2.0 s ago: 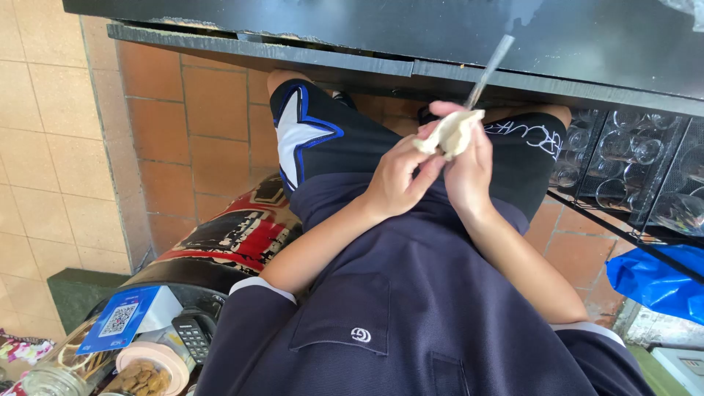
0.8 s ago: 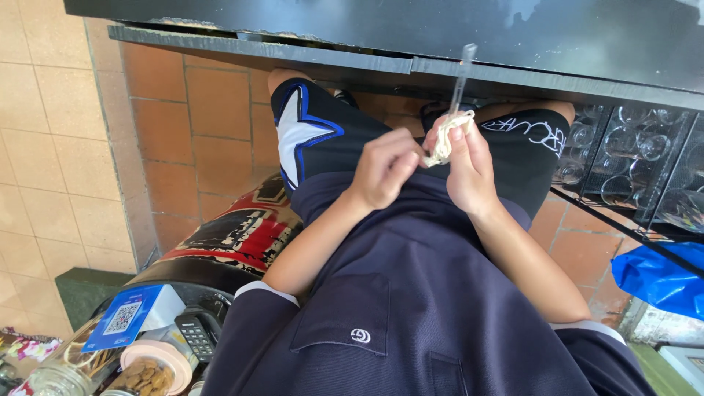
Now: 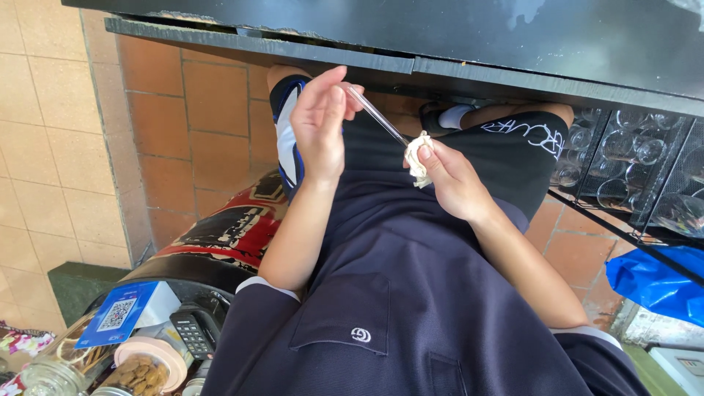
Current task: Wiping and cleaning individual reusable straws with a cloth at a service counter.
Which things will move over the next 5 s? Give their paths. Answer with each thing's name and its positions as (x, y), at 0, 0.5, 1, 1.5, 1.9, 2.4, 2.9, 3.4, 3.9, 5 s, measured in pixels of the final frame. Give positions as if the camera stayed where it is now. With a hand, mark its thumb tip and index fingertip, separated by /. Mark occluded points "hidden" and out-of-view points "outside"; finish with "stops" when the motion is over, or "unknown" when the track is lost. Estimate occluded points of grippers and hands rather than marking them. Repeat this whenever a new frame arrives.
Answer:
clear glass straw: (387, 125) (396, 137) (389, 132) (395, 134) (425, 140) (377, 126) (424, 160) (427, 154) (392, 140) (402, 143)
cream wiping tissue: (418, 157) (416, 160) (408, 153) (415, 160) (433, 143) (426, 167) (438, 135) (415, 163) (403, 175) (401, 162)
left hand: (340, 93)/(342, 72) (383, 120)/(381, 110) (372, 109)/(370, 94) (376, 111)/(377, 97) (424, 137)/(424, 124) (322, 93)/(324, 79) (400, 135)/(404, 122) (414, 142)/(415, 131) (363, 109)/(364, 96) (392, 124)/(392, 111)
right hand: (422, 147)/(408, 166) (420, 146)/(406, 166) (411, 144)/(399, 160) (419, 149)/(406, 164) (437, 127)/(421, 140) (427, 155)/(418, 169) (446, 130)/(447, 119) (418, 153)/(422, 136) (408, 162)/(411, 169) (407, 152)/(401, 156)

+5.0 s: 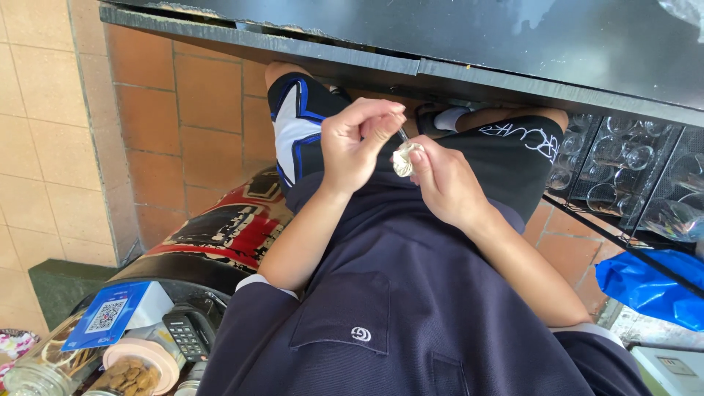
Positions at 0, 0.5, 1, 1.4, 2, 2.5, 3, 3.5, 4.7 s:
clear glass straw: (407, 141) (395, 137) (389, 122) (362, 79) (459, 134) (493, 120) (395, 33) outside hidden
cream wiping tissue: (405, 160) (405, 166) (408, 168) (439, 153) (466, 134) (520, 98) (575, 105) (486, 141) (439, 129)
left hand: (398, 121)/(398, 108) (364, 99)/(364, 84) (373, 101)/(377, 81) (367, 95)/(384, 99) (453, 158)/(457, 161) (457, 159)/(463, 163) (391, 80)/(388, 102) outside (406, 141)/(403, 136)
right hand: (411, 150)/(404, 154) (411, 159)/(412, 168) (413, 161)/(409, 171) (458, 137)/(428, 141) (489, 116)/(455, 124) (549, 84)/(513, 81) (607, 90)/(579, 89) (506, 121)/(482, 127) (465, 130)/(522, 95)

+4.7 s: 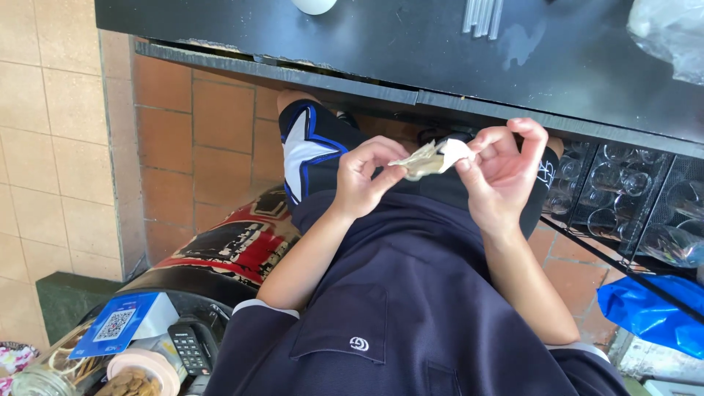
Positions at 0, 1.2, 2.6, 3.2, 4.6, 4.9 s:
cream wiping tissue: (432, 160) (439, 161) (425, 143) (429, 160) (497, 167) (477, 159)
clear glass straw: hidden hidden hidden hidden (237, 80) (425, 144)
left hand: (403, 170)/(400, 164) (416, 159)/(429, 153) (393, 141)/(403, 140) (399, 143)/(405, 143) (200, 130)/(176, 111) (368, 185)/(364, 182)
right hand: (457, 161)/(508, 130) (460, 173)/(525, 131) (458, 158)/(445, 148) (456, 156)/(436, 132) (472, 147)/(456, 139) (447, 142)/(438, 125)

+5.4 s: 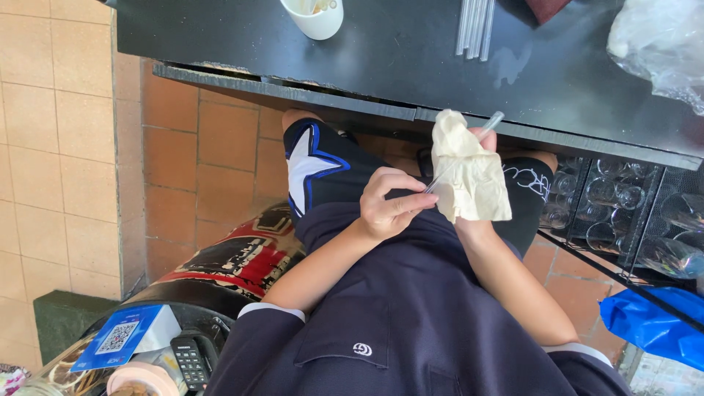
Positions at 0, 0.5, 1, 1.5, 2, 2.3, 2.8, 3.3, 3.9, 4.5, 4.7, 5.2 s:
cream wiping tissue: (469, 172) (469, 158) (504, 145) (465, 153) (513, 140) (478, 146) (532, 129) (530, 131) (490, 144) (484, 145) (479, 145) (426, 174)
clear glass straw: (460, 156) (468, 157) (476, 160) (478, 143) (480, 155) (483, 141) (490, 142) (493, 147) (473, 152) (470, 144) (471, 145) (422, 170)
left hand: (433, 204)/(432, 197) (432, 183)/(431, 176) (441, 186)/(449, 175) (437, 177)/(440, 167) (444, 183)/(448, 170) (447, 175)/(452, 166) (455, 172)/(460, 161) (450, 176)/(455, 165) (445, 173)/(448, 166) (442, 174)/(447, 163) (421, 163)/(426, 162) (405, 153)/(409, 151)
right hand: (445, 146)/(465, 136) (469, 154)/(447, 142) (499, 137)/(487, 133) (463, 156)/(442, 143) (514, 141)/(495, 122) (481, 149)/(456, 134) (516, 123)/(500, 99) (522, 119)/(503, 99) (475, 140)/(460, 120) (453, 161)/(440, 144) (452, 162)/(439, 154) (418, 191)/(406, 187)

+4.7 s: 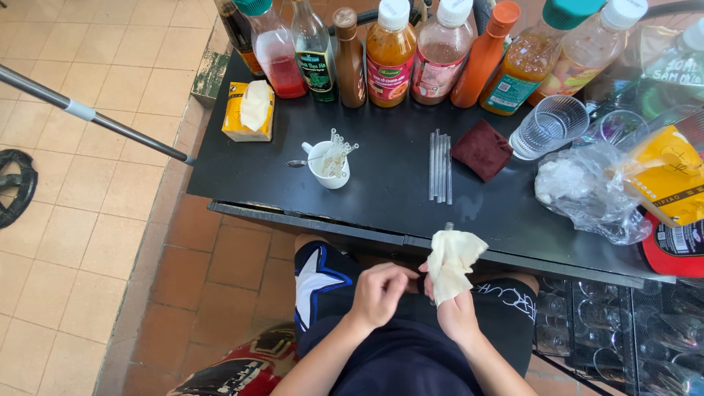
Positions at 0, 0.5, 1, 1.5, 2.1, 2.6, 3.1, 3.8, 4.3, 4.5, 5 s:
cream wiping tissue: (453, 263) (413, 288) (402, 301) (404, 301) (434, 281) (411, 297) (410, 300) (417, 300) (416, 291) (408, 293) (416, 294)
clear glass straw: (447, 263) (409, 282) (398, 281) (394, 286) (414, 301) (412, 289) (398, 276) (398, 277) (414, 285) (389, 275) (417, 290)
left hand: (407, 275)/(412, 276) (393, 266)/(396, 265) (374, 253)/(382, 256) (377, 264)/(383, 261) (399, 276)/(403, 276) (406, 280)/(411, 275) (381, 253)/(386, 252) (380, 255)/(386, 254) (403, 274)/(406, 271) (373, 254)/(377, 252) (407, 280)/(407, 275)
right hand: (434, 277)/(422, 270) (408, 303)/(397, 299) (408, 308)/(399, 304) (411, 297)/(399, 305) (427, 289)/(430, 267) (404, 296)/(403, 279) (413, 297)/(401, 291) (417, 308)/(405, 297) (411, 296)/(401, 281) (408, 301)/(399, 294) (409, 289)/(401, 287)

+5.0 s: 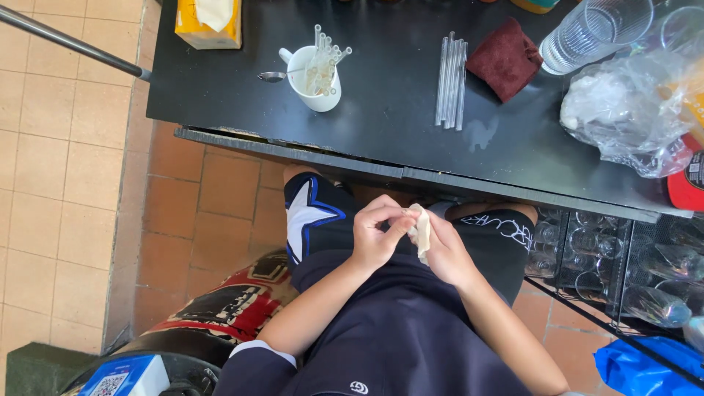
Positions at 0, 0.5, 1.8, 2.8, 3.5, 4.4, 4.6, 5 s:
cream wiping tissue: (420, 232) (461, 207) (478, 204) (470, 214) (506, 195) (472, 214) (479, 207) (496, 194)
clear glass straw: (422, 229) (453, 211) (462, 208) (465, 206) (464, 214) (472, 202) (474, 202) (464, 213)
left hand: (412, 219)/(411, 214) (434, 248)/(430, 259) (434, 238)/(424, 244) (433, 239)/(426, 241) (437, 239)/(429, 243) stops
right hand: (412, 227)/(404, 225) (455, 198)/(449, 200) (480, 189)/(454, 192) (475, 202)/(450, 202) (519, 174)/(496, 175) (484, 195)/(459, 196) (493, 187)/(467, 188) (512, 171)/(484, 173)

